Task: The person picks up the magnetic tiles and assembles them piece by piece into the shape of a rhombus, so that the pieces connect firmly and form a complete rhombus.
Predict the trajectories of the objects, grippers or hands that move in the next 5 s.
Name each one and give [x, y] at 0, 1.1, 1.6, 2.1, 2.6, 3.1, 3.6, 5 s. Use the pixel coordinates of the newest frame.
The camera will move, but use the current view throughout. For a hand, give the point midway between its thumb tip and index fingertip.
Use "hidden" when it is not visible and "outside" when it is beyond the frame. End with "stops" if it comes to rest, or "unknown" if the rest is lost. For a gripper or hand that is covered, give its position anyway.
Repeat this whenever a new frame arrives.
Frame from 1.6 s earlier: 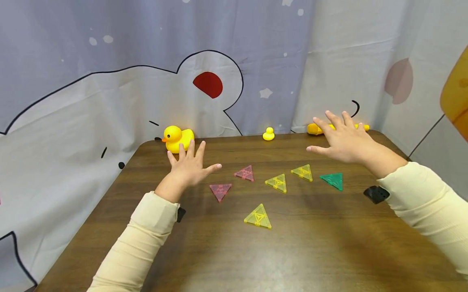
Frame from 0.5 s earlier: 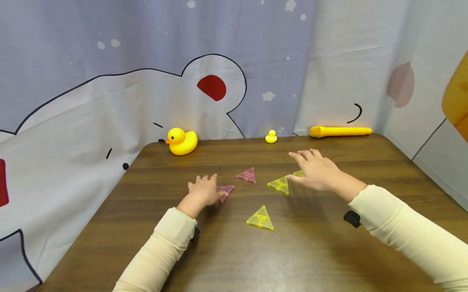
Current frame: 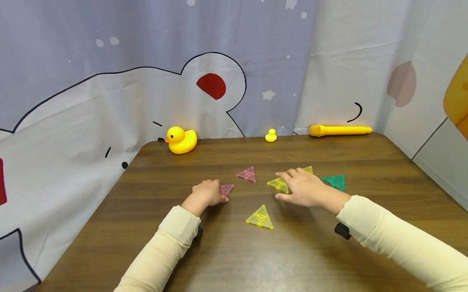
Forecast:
pink triangular magnetic tile: [226, 191] [229, 190] [236, 197] [247, 206] [252, 207] [252, 205] stops
yellow triangular magnetic tile: [279, 185] [279, 185] [279, 185] [279, 185] [279, 185] [279, 185] [277, 183] [287, 192]
left hand: [221, 191] [222, 193] [231, 189] [245, 197] [249, 200] stops
right hand: [272, 184] [264, 218] [265, 218] [264, 218] [263, 217] [267, 193] [275, 183] [281, 190]

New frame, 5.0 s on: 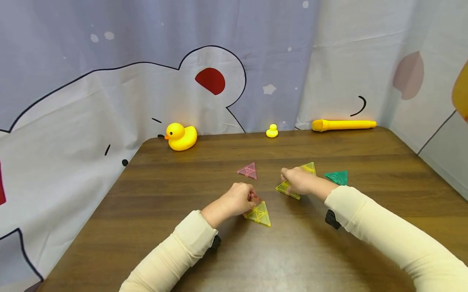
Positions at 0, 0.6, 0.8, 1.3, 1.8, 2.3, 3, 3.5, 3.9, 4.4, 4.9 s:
yellow triangular magnetic tile: [260, 214] [260, 214] [260, 214] [260, 214] [260, 214] [260, 214] [256, 222] [235, 209] [220, 200] [214, 197] [213, 196]
yellow triangular magnetic tile: [287, 190] [281, 200] [279, 206] [263, 220] [255, 217] [256, 217] [257, 217] [237, 206] [222, 197] [216, 193] [215, 192]
left hand: [250, 200] [250, 201] [250, 201] [250, 201] [248, 202] [246, 207] [258, 204] [236, 194] [220, 186] [214, 181] [213, 181]
right hand: [282, 187] [277, 198] [274, 203] [260, 215] [253, 216] [254, 218] [261, 219] [268, 212] [274, 202] [284, 187] [306, 177]

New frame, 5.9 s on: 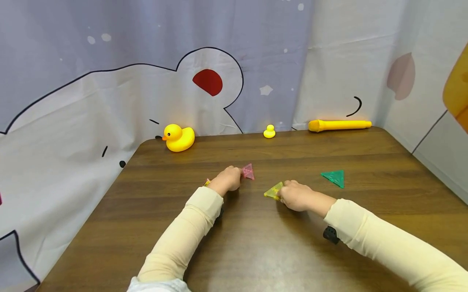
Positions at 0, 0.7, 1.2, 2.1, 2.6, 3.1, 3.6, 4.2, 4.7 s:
pink triangular magnetic tile: [247, 172] [245, 186] [247, 186] [252, 192] [259, 189] stops
yellow triangular magnetic tile: [275, 191] [267, 197] stops
green triangular magnetic tile: [335, 178] [335, 178] [335, 178] [335, 178] [335, 178] [335, 178] [335, 178] [325, 174] [332, 179]
left hand: [238, 178] [236, 191] [242, 191] [248, 185] [256, 183] [258, 183] [260, 184] stops
right hand: [276, 198] [269, 204] [269, 204] [270, 203] [278, 204] [278, 205] [290, 186] [321, 179] [327, 181]

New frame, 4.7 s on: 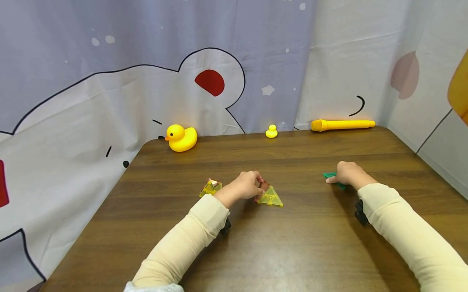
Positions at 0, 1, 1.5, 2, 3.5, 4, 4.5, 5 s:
pink triangular magnetic tile: [264, 187] [264, 187] [264, 187] [264, 187] [270, 196] [268, 198] [266, 200] [264, 203]
yellow triangular magnetic tile: [271, 198] [271, 198] [271, 198] [271, 198] [269, 203] [267, 204] stops
green triangular magnetic tile: [334, 178] [308, 187] [290, 192] [281, 195] [280, 190] [281, 190] [282, 192] [287, 201]
left hand: [260, 187] [258, 188] [261, 188] [260, 190] [259, 188] [273, 200] [275, 202] [271, 200]
right hand: [329, 181] [302, 180] [284, 184] [273, 186] [273, 191] [272, 188] [275, 190] [281, 197]

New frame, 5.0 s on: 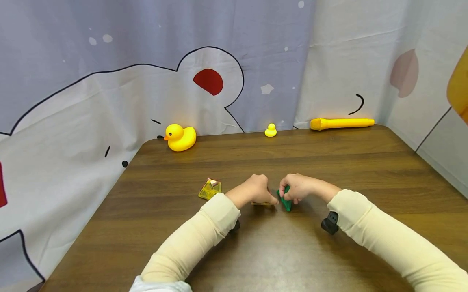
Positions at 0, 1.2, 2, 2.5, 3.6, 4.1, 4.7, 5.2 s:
pink triangular magnetic tile: [263, 202] [261, 198] [264, 193] [263, 195] [260, 196] [259, 192] stops
yellow triangular magnetic tile: [263, 204] [264, 199] [267, 192] [268, 194] [264, 197] [266, 196] [260, 202] [262, 202]
left hand: [270, 199] [265, 193] [267, 181] [264, 182] [264, 183] [262, 181] [258, 184] [258, 183]
right hand: [281, 196] [274, 195] [265, 179] [265, 184] [267, 190] [269, 192] [268, 203] [272, 197]

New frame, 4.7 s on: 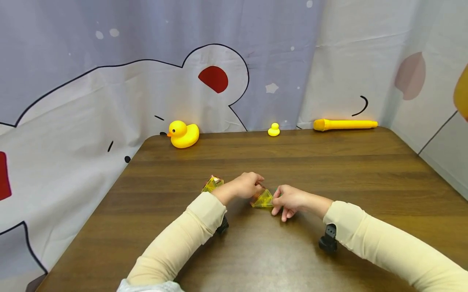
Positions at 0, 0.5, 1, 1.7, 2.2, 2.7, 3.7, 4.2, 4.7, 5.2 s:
yellow triangular magnetic tile: [211, 188] [211, 188] [211, 188] [211, 188] [211, 188] [211, 188] [211, 188] [214, 194] [219, 194] [229, 197]
yellow triangular magnetic tile: [212, 185] [212, 185] [212, 185] [212, 185] [212, 185] [212, 185] [212, 185] [216, 190] [221, 190] [232, 193]
yellow triangular magnetic tile: [263, 200] [264, 201] [264, 201] [264, 201] [264, 201] [262, 201] [263, 198] [269, 193] stops
green triangular magnetic tile: [284, 202] [282, 202] [283, 199] [287, 201] [275, 202] [271, 198] [273, 198] [278, 196] stops
left hand: [261, 183] [261, 181] [259, 185] [260, 186] [260, 190] [263, 188] [220, 176] [214, 182] [219, 184] [229, 186]
right hand: [271, 201] [275, 196] [283, 200] [280, 194] [269, 190] [265, 192] [264, 191] [270, 188] stops

